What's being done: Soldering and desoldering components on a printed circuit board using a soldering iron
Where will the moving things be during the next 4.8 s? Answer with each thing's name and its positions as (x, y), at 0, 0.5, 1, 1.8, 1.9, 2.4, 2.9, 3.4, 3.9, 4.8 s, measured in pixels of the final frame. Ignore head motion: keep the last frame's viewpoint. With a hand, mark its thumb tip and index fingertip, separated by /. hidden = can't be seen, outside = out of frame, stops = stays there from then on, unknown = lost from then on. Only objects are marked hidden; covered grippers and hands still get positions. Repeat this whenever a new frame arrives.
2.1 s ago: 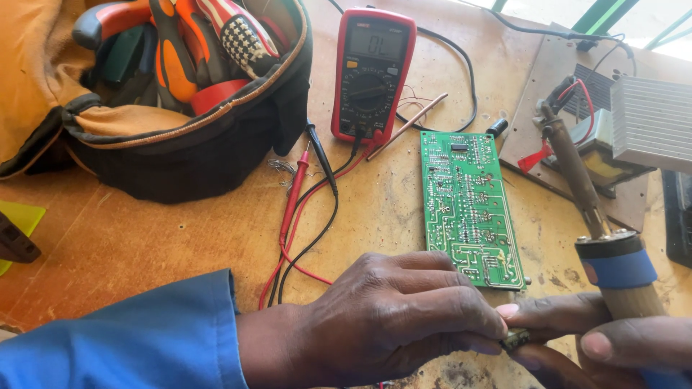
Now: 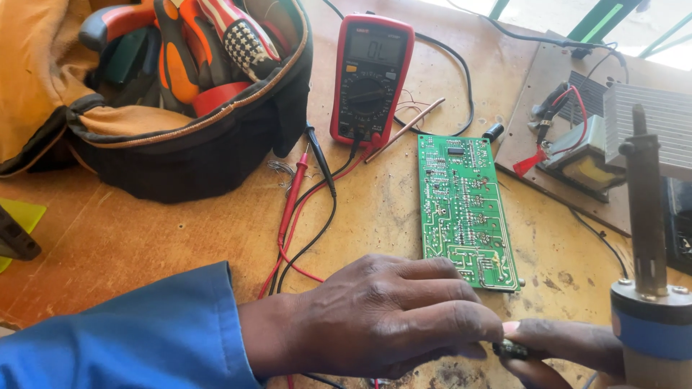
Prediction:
blue-handled soldering iron: hidden hidden hidden hidden hidden hidden (594, 235) (640, 226) (618, 234) (547, 264)
green and brown printed circuit board: (465, 212) (465, 212) (465, 212) (465, 212) (465, 212) (465, 212) (465, 212) (515, 194) (491, 205) (456, 225)
small dark cylindrical capacitor: (510, 349) (508, 348) (522, 334) hidden hidden hidden hidden hidden hidden hidden
left hand: (471, 344)/(499, 332) (465, 337)/(496, 337) (494, 335)/(503, 319) outside outside outside (425, 226)/(421, 202) (507, 246)/(520, 221) (506, 242)/(506, 245) (446, 286)/(455, 269)

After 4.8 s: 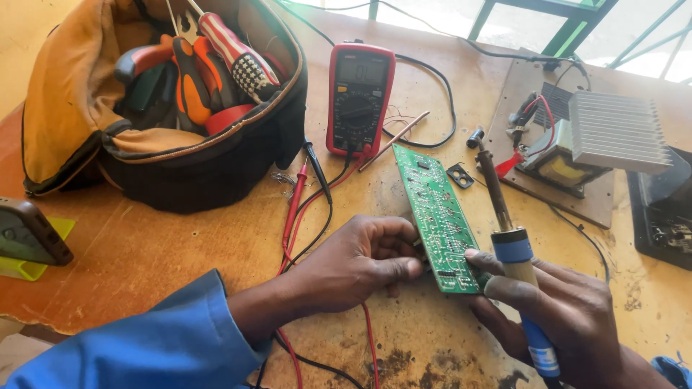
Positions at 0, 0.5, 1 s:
blue-handled soldering iron: (511, 245) (519, 230) (506, 258)
left hand: (425, 270)/(434, 256) (437, 265)/(446, 250) (423, 260)/(424, 230)
right hand: (470, 307)/(483, 292) (466, 292)/(492, 279) (455, 311)/(483, 303)

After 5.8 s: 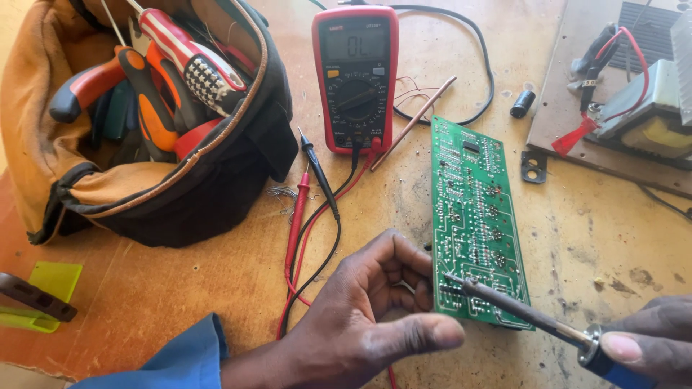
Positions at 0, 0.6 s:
blue-handled soldering iron: (601, 354) (590, 337)
green and brown printed circuit board: (477, 221) (478, 238)
left hand: (454, 335)/(430, 282) (427, 300)/(445, 218)
right hand: outside/(609, 341) (639, 388)/(594, 324)

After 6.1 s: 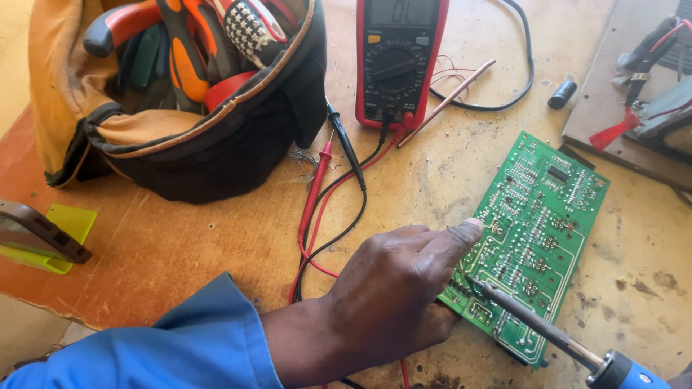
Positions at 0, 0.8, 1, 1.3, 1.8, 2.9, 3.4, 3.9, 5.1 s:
blue-handled soldering iron: hidden hidden (673, 298) (588, 288) (660, 266) (613, 262) (660, 320) (640, 295) (656, 293)
green and brown printed circuit board: (528, 244) (536, 256) (536, 262) (543, 275) (565, 259) (547, 243) (553, 240) stops
small dark cylindrical capacitor: hidden hidden hidden hidden hidden (512, 305) (547, 362) (550, 366) (557, 363)
left hand: (443, 304)/(477, 223) (442, 308)/(480, 229) (471, 299)/(490, 230) (489, 317)/(508, 240) (516, 309)/(515, 290) (514, 327)/(507, 297) outside/(529, 359) outside/(549, 363) outside/(545, 352)

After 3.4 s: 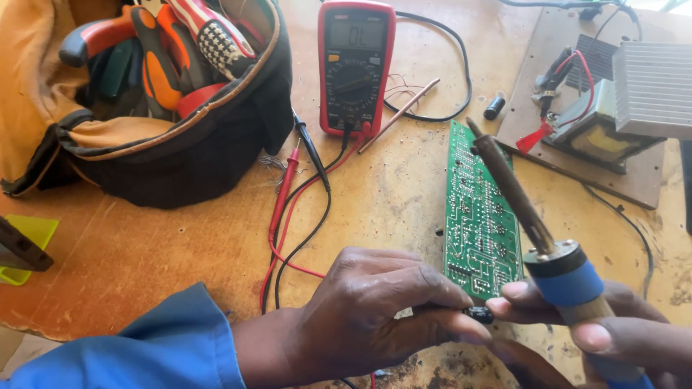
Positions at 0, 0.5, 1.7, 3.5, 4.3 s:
blue-handled soldering iron: (562, 274) (551, 260) (560, 254) hidden (628, 203)
green and brown printed circuit board: (482, 216) (482, 216) (482, 216) (482, 216) (520, 206)
left hand: (477, 340)/(463, 309) (478, 350)/(480, 312) (473, 336)/(476, 304) (427, 241)/(428, 228) (448, 276)/(451, 259)
right hand: (554, 386)/(589, 327) (527, 351)/(569, 298) (507, 338)/(584, 297) unknown

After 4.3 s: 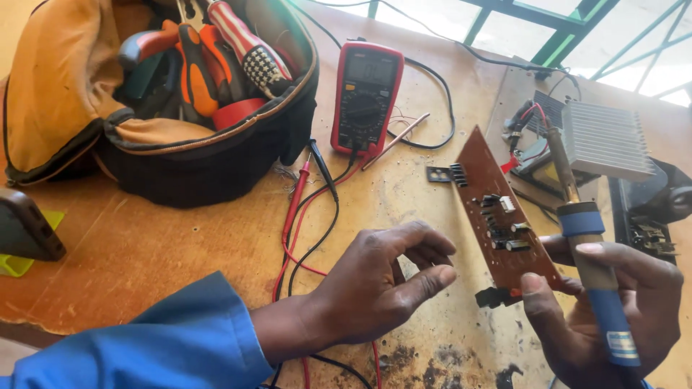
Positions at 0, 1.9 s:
blue-handled soldering iron: (581, 220) (518, 295)
green and brown printed circuit board: (502, 221) (447, 210)
left hand: (452, 272)/(453, 259) (416, 229)/(422, 229)
right hand: (530, 274)/(597, 254) (571, 311)/(524, 277)

